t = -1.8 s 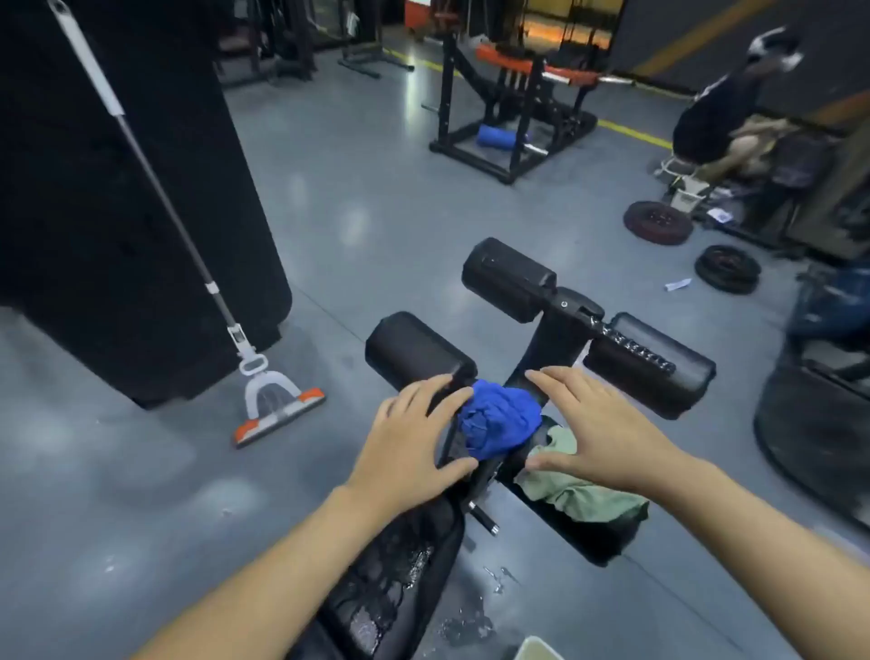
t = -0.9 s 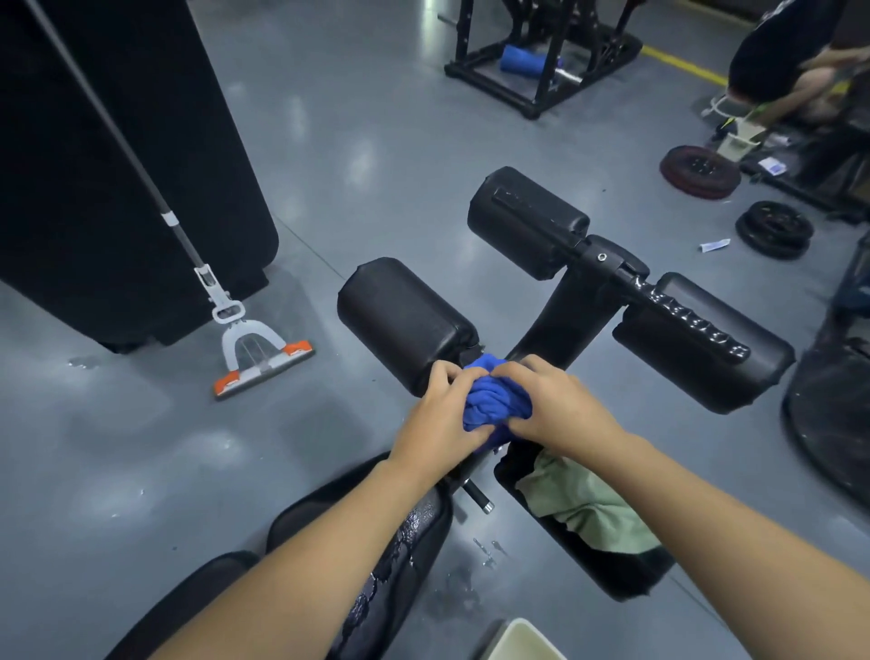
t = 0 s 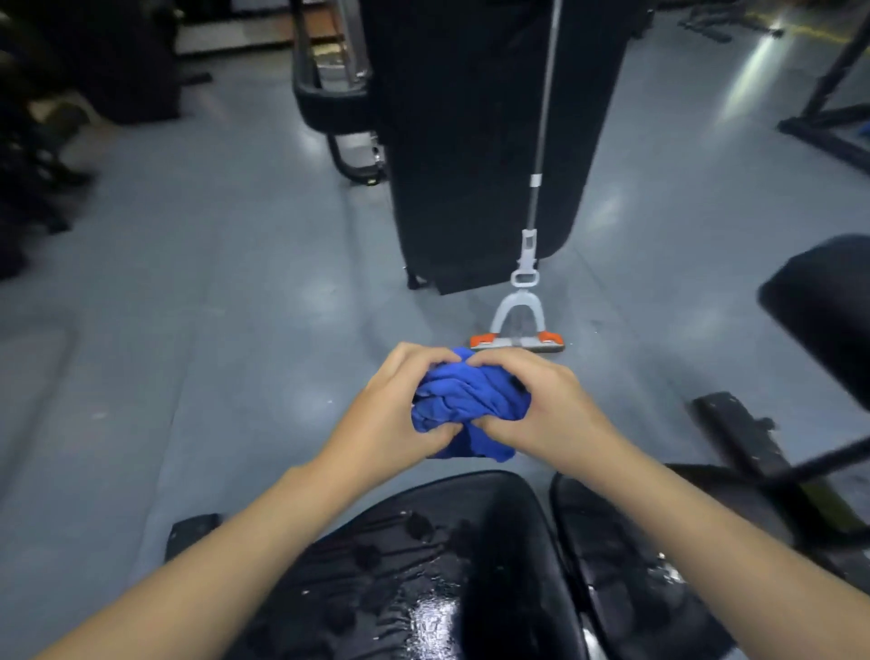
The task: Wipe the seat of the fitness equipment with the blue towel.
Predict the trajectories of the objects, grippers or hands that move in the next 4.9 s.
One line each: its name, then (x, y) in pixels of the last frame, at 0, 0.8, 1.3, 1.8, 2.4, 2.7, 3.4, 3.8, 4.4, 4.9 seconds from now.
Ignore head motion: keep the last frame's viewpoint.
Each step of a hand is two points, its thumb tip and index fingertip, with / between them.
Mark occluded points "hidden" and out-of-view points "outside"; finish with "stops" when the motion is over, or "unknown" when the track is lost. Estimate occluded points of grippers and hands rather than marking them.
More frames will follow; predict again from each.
blue towel: (469, 401) (384, 489) (427, 574) outside (624, 636) (616, 627) (590, 546) (613, 617) (580, 524) (620, 620)
left hand: (457, 422)/(461, 366) (374, 494)/(377, 462) (418, 577)/(424, 535) outside/(606, 635) (609, 634)/(607, 567) (554, 635)/(558, 590) (541, 632)/(545, 589) stops
right hand: (478, 424)/(467, 370) (385, 492)/(379, 466) (427, 576)/(425, 546) outside/(615, 657) (624, 644)/(624, 594) (590, 649)/(586, 589) (559, 556)/(562, 513) (574, 643)/(585, 582) (548, 538)/(559, 497) (588, 640)/(599, 591)

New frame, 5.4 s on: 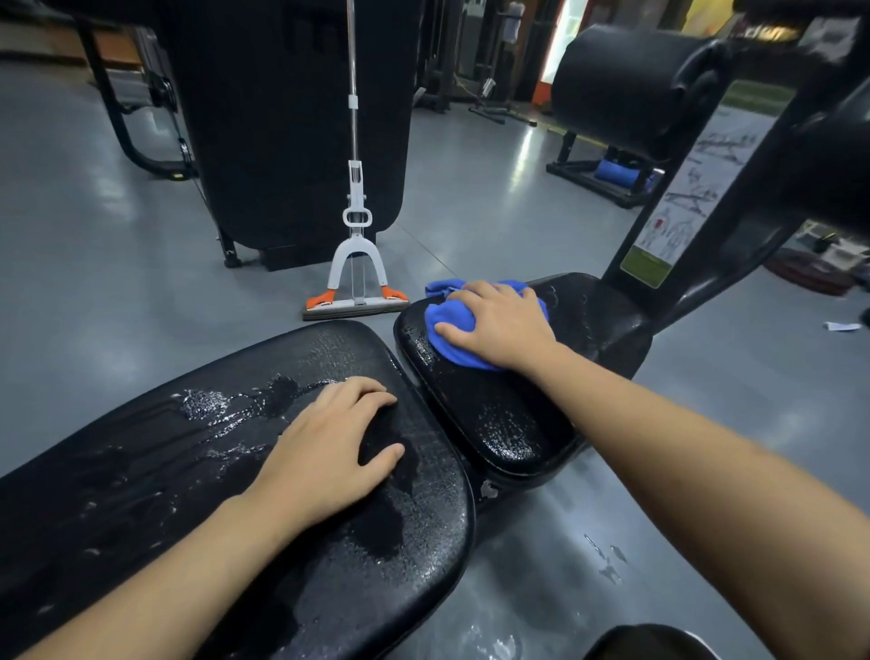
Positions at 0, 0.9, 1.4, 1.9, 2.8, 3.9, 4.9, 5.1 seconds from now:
blue towel: (478, 323) (527, 325) (533, 405) (579, 327) (582, 307) (503, 345) (436, 336) (477, 384)
right hand: (442, 323)/(454, 299) (494, 323)/(501, 302) (504, 430)/(508, 384) (549, 322)/(560, 302) (554, 299)/(574, 288) (466, 367)/(469, 331) (401, 357)/(399, 319) (445, 422)/(441, 374)

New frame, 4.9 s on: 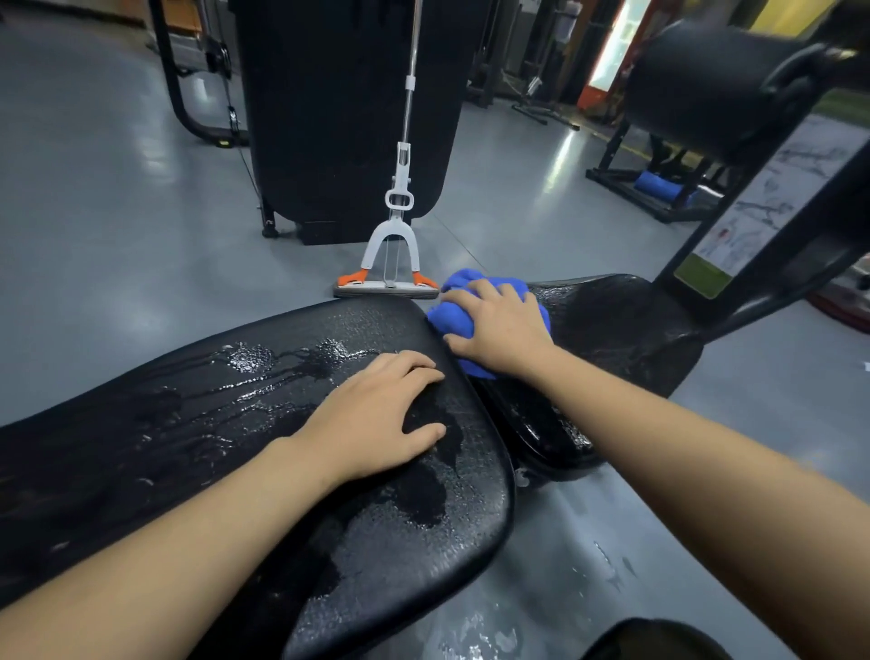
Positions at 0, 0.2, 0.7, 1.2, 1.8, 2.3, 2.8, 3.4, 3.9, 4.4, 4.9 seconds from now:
blue towel: (484, 320) (526, 371) (506, 342) (555, 406) (645, 368) (646, 379) (661, 336) (628, 293) (538, 292) (509, 288) (500, 325)
left hand: (446, 425)/(443, 373) (447, 430)/(444, 374) (448, 429)/(442, 376) (449, 433)/(445, 378) (460, 434)/(450, 383) (468, 435)/(458, 383) (469, 434)/(456, 384) (465, 423)/(458, 382) (464, 418)/(458, 383) (459, 414)/(455, 380) (448, 428)/(445, 383)
right hand: (448, 337)/(448, 299) (491, 404)/(489, 357) (461, 356)/(469, 321) (531, 466)/(532, 404) (632, 375)/(633, 340) (627, 378)/(638, 342) (648, 321)/(679, 310) (600, 279)/(624, 273) (507, 287)/(524, 288) (482, 280)/(497, 278) (465, 339)/(469, 319)

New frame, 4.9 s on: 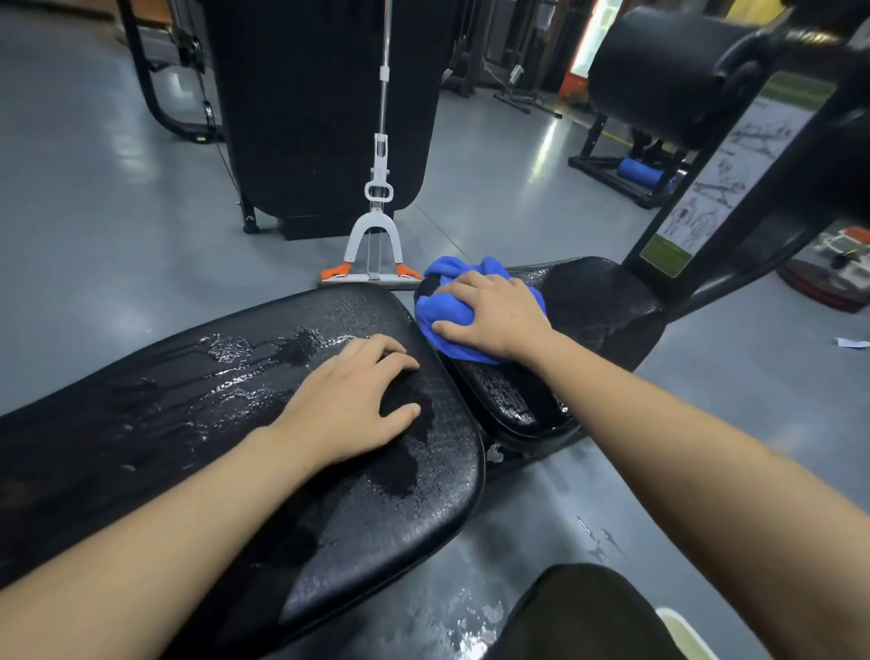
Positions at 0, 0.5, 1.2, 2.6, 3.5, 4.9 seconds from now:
blue towel: (472, 308) (442, 396) (380, 367) (339, 320) (320, 338) (363, 496)
left hand: (419, 405)/(417, 364) (363, 437)/(363, 388) (281, 433)/(281, 384) (209, 450)/(215, 397) (198, 461)/(211, 398) (172, 529)/(182, 446)
right hand: (437, 323)/(443, 303) (394, 434)/(393, 394) (351, 395)/(350, 352) (275, 333)/(287, 303) (239, 372)/(247, 337) (272, 592)/(268, 505)

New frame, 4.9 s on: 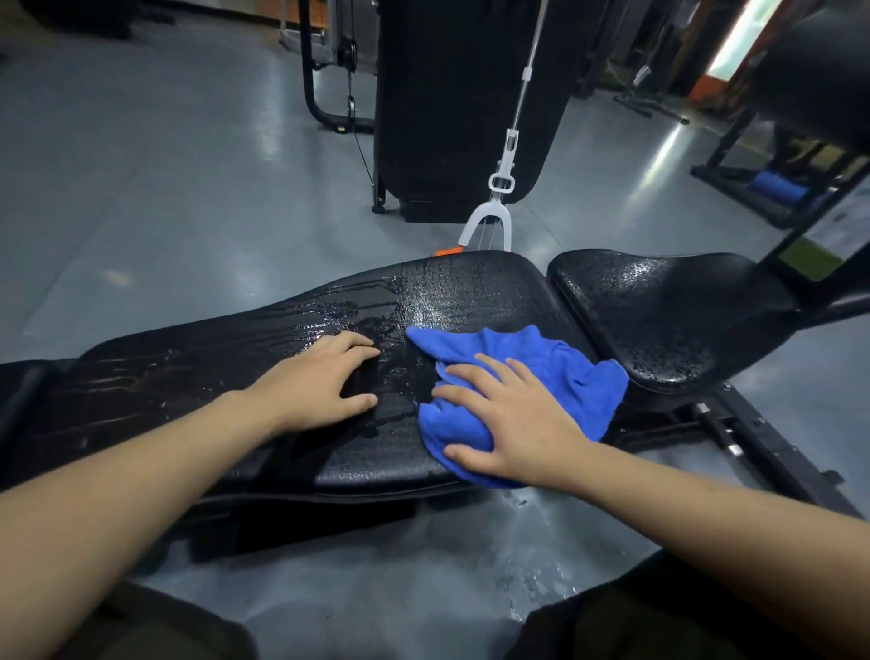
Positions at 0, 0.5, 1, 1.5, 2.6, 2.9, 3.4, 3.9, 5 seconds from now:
blue towel: (517, 399) (508, 340) (492, 390) (446, 332) (419, 301) (408, 339) (402, 298) (366, 312) (363, 369)
left hand: (379, 394)/(382, 344) (376, 391)/(380, 344) (360, 400)/(361, 351) (305, 407)/(311, 363) (275, 408)/(285, 360) (273, 408)/(283, 360) (259, 412)/(271, 363) (255, 414)/(266, 361) (209, 448)/(219, 390)
right hand: (448, 448)/(442, 394) (445, 360)/(448, 321) (420, 444)/(413, 389) (376, 360)/(379, 325) (347, 318)/(362, 289) (349, 384)/(340, 345) (332, 318)/(342, 290) (298, 343)/(300, 313) (284, 410)/(297, 367)

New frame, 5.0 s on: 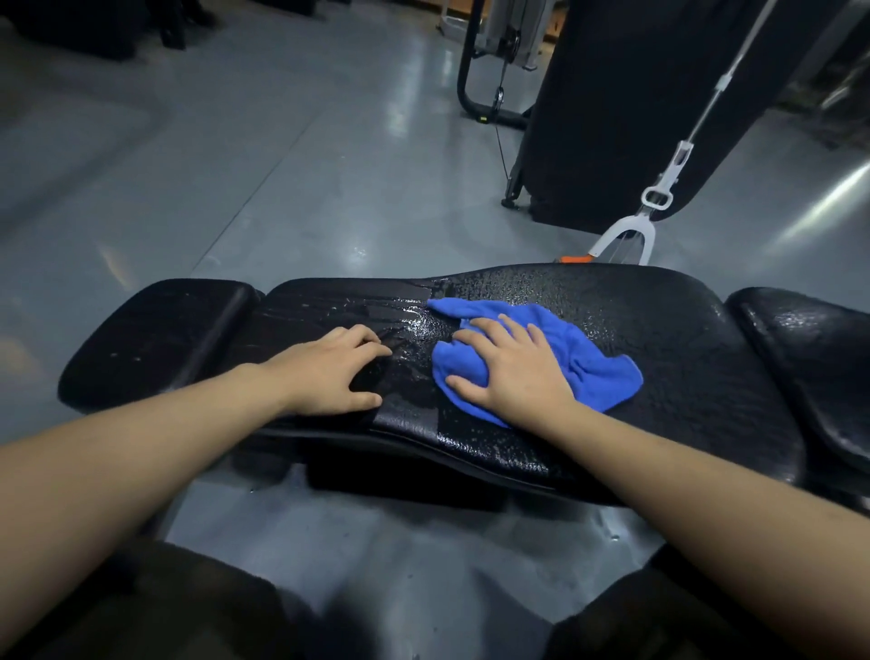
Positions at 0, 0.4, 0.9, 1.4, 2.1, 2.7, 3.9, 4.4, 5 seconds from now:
blue towel: (527, 361) (523, 401) (502, 329) (484, 378) (470, 368) (452, 335) (418, 327) (404, 367) (379, 353)
left hand: (384, 395)/(394, 346) (395, 402)/(394, 349) (384, 393)/(392, 340) (362, 401)/(372, 345) (348, 398)/(358, 344) (340, 400)/(350, 341) (286, 400)/(296, 345) (275, 403)/(284, 346) (262, 404)/(269, 347)
right hand: (450, 380)/(460, 343) (434, 447)/(445, 389) (425, 342)/(439, 309) (419, 428)/(407, 372) (392, 410)/(395, 358) (372, 344)/(397, 308) (348, 355)/(357, 320) (352, 428)/(332, 378) (305, 394)/(310, 349)

